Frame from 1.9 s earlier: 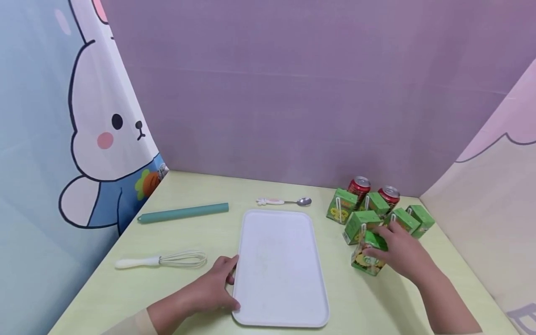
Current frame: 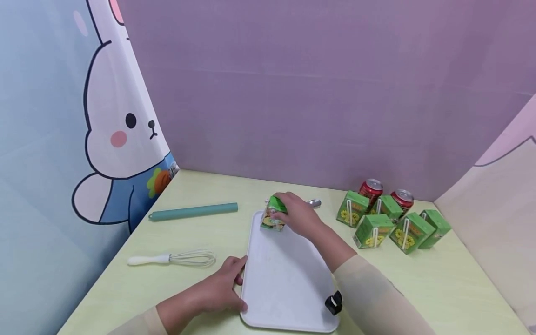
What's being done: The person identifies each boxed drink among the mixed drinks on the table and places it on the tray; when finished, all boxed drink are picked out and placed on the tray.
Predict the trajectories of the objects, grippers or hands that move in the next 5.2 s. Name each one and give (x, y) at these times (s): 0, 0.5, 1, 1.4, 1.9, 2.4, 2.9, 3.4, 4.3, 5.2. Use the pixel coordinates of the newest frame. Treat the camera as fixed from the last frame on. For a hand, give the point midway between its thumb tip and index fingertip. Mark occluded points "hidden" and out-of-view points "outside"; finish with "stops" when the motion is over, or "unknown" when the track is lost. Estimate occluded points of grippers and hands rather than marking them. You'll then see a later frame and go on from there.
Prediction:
green pineapple juice box: (374, 231) (374, 231) (374, 231) (374, 231) (374, 231) (372, 234) (373, 238) (352, 228) (307, 218) (307, 217)
right hand: (271, 206) (260, 203) (275, 195) (323, 195) (356, 215) (362, 224) (364, 224) (344, 218) (295, 212) (335, 185)

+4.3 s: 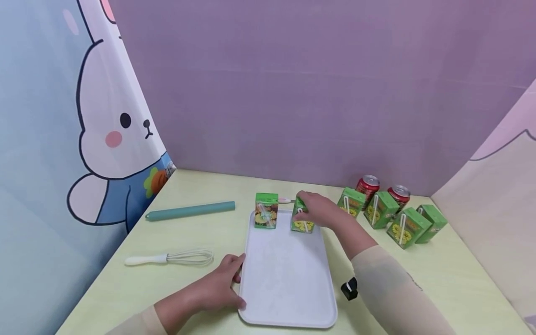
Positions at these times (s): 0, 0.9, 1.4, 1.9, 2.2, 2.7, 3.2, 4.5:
green pineapple juice box: (351, 202) (351, 202) (346, 206) (348, 207) (349, 207) (348, 204) (318, 213) (264, 239)
right hand: (293, 210) (332, 182) (346, 196) (347, 198) (349, 201) (346, 195) (313, 206) (255, 233)

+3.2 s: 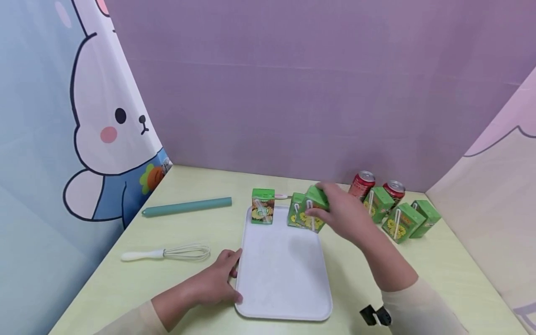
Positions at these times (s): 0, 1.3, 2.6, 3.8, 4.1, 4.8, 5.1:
green pineapple juice box: (314, 208) (260, 235) stops
green pineapple juice box: (379, 204) (379, 204) (379, 204) (370, 208) (365, 203) (334, 212) (315, 227)
right hand: (309, 201) (251, 229) (352, 180) (370, 199) (366, 189) (330, 203) (309, 218)

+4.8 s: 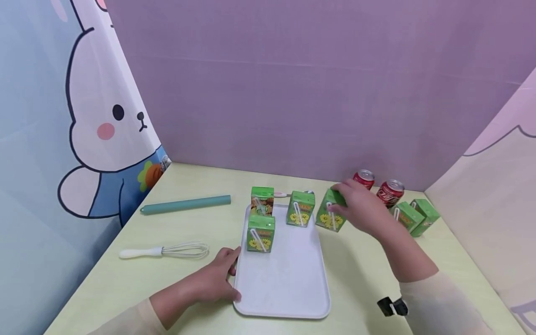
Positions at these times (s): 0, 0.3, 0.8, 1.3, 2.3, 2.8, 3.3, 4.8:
green pineapple juice box: (332, 211) (312, 225) (297, 236) stops
green pineapple juice box: (406, 218) (406, 218) (406, 218) (406, 218) (406, 218) (398, 223) (396, 224) (350, 245)
right hand: (329, 202) (308, 216) (293, 228) (293, 227) (388, 198) (402, 211) (401, 213) (345, 239)

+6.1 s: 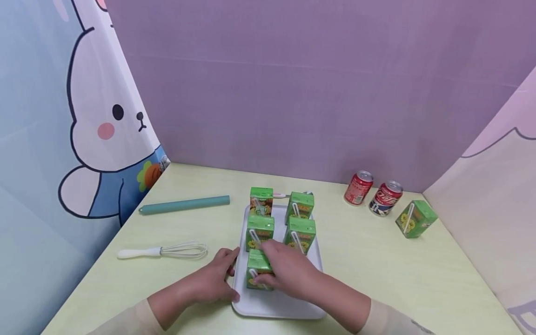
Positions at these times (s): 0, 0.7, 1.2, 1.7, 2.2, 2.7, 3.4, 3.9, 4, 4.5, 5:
green pineapple juice box: (416, 219) (416, 219) (416, 219) (416, 219) (416, 219) (416, 220) (412, 224) (400, 233) (395, 234) (359, 247) (321, 273)
right hand: (253, 265) (250, 262) (297, 216) (370, 191) (412, 197) (415, 209) (413, 216) (394, 224) (387, 225) (352, 243) (318, 271)

